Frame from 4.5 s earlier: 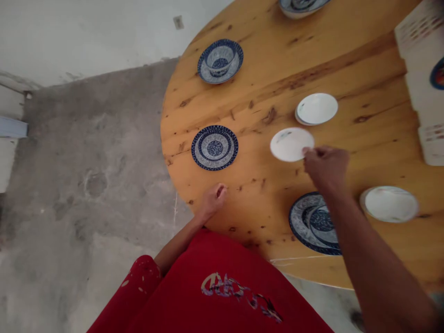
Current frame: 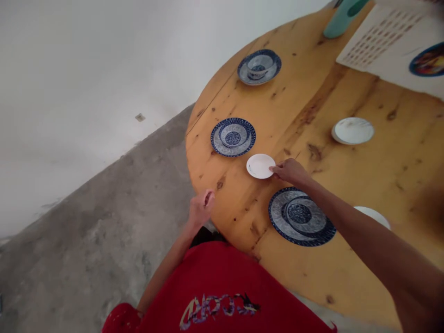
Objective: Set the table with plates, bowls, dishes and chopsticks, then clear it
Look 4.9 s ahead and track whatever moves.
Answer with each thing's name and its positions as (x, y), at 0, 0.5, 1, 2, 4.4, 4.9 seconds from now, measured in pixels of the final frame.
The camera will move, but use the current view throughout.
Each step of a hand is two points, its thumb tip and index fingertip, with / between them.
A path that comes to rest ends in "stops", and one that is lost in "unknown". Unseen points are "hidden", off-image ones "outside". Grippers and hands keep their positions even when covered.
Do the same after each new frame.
small white dish: (353, 130) (353, 130) (353, 130) (353, 130) (309, 122) (250, 107)
left hand: (211, 196)/(215, 196) (225, 184)/(228, 184) (217, 160)/(217, 165) (202, 107)/(204, 108) (213, 115)/(217, 115) (228, 103)/(231, 107)

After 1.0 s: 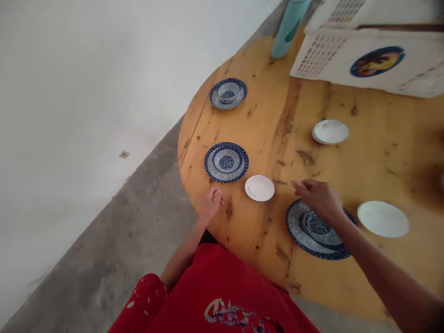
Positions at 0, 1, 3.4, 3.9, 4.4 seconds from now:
small white dish: (331, 131) (331, 131) (287, 130) (229, 127) (228, 125)
left hand: (218, 190)/(220, 193) (189, 144)/(191, 143) (201, 147)/(205, 146) (210, 132)/(214, 134) (211, 131)/(215, 133)

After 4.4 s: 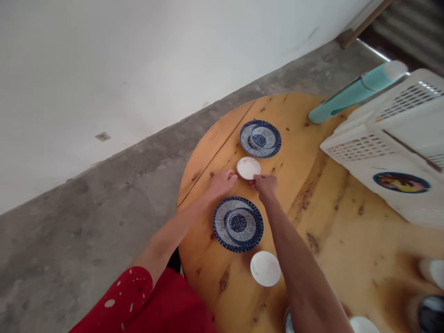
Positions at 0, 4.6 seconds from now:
small white dish: (248, 168) (268, 175)
left hand: (235, 177)/(236, 178) outside
right hand: (253, 176)/(251, 180) outside

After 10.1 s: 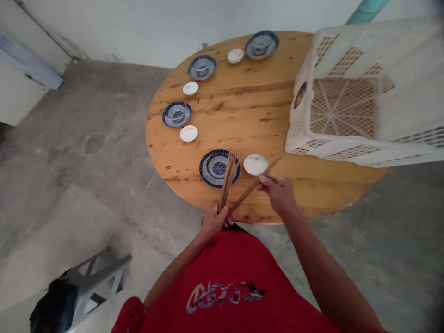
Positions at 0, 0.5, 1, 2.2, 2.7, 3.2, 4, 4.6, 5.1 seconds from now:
bundle of wooden chopsticks: (227, 183) (219, 184) (215, 184) (210, 181) (214, 177) (210, 177) (208, 178) (196, 180) (151, 173)
pair of wooden chopsticks: (255, 185) (257, 167) (256, 168) (258, 169) (254, 169) (258, 168) stops
left hand: (229, 205)/(230, 216) (219, 209)/(220, 217) (216, 209)/(219, 219) (214, 206)/(214, 210) (217, 201)/(218, 205) (214, 201)/(216, 205) (211, 201)/(213, 205) (203, 200)/(209, 207) (149, 193)/(160, 199)
right hand: (257, 175)/(259, 180) (252, 159)/(256, 158) (253, 158)/(257, 157) (264, 163)/(268, 166) (253, 163)/(264, 161) (253, 167)/(257, 167) (256, 164)/(261, 166) (211, 184)/(210, 189) (153, 176)/(161, 181)

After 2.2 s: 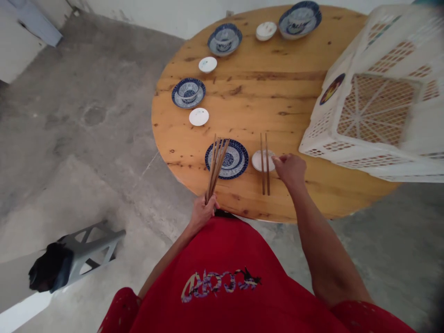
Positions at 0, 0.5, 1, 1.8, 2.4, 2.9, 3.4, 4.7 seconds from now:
bundle of wooden chopsticks: (216, 170) (220, 166) (216, 166) (213, 166) (201, 166) (154, 153) (148, 138) (184, 114)
pair of wooden chopsticks: hidden hidden hidden hidden hidden (166, 149) (156, 139) (185, 111)
left hand: (216, 195)/(215, 200) (220, 191)/(219, 195) (217, 191)/(217, 195) (214, 190)/(214, 195) (206, 189)/(210, 196) (150, 173)/(160, 182) (143, 155)/(148, 163) (166, 121)/(165, 128)
right hand: (274, 158)/(276, 162) (262, 157)/(274, 157) (261, 161)/(264, 162) (265, 159)/(269, 161) (217, 173)/(215, 178) (156, 156)/(164, 163) (146, 142)/(154, 150) (177, 113)/(173, 117)

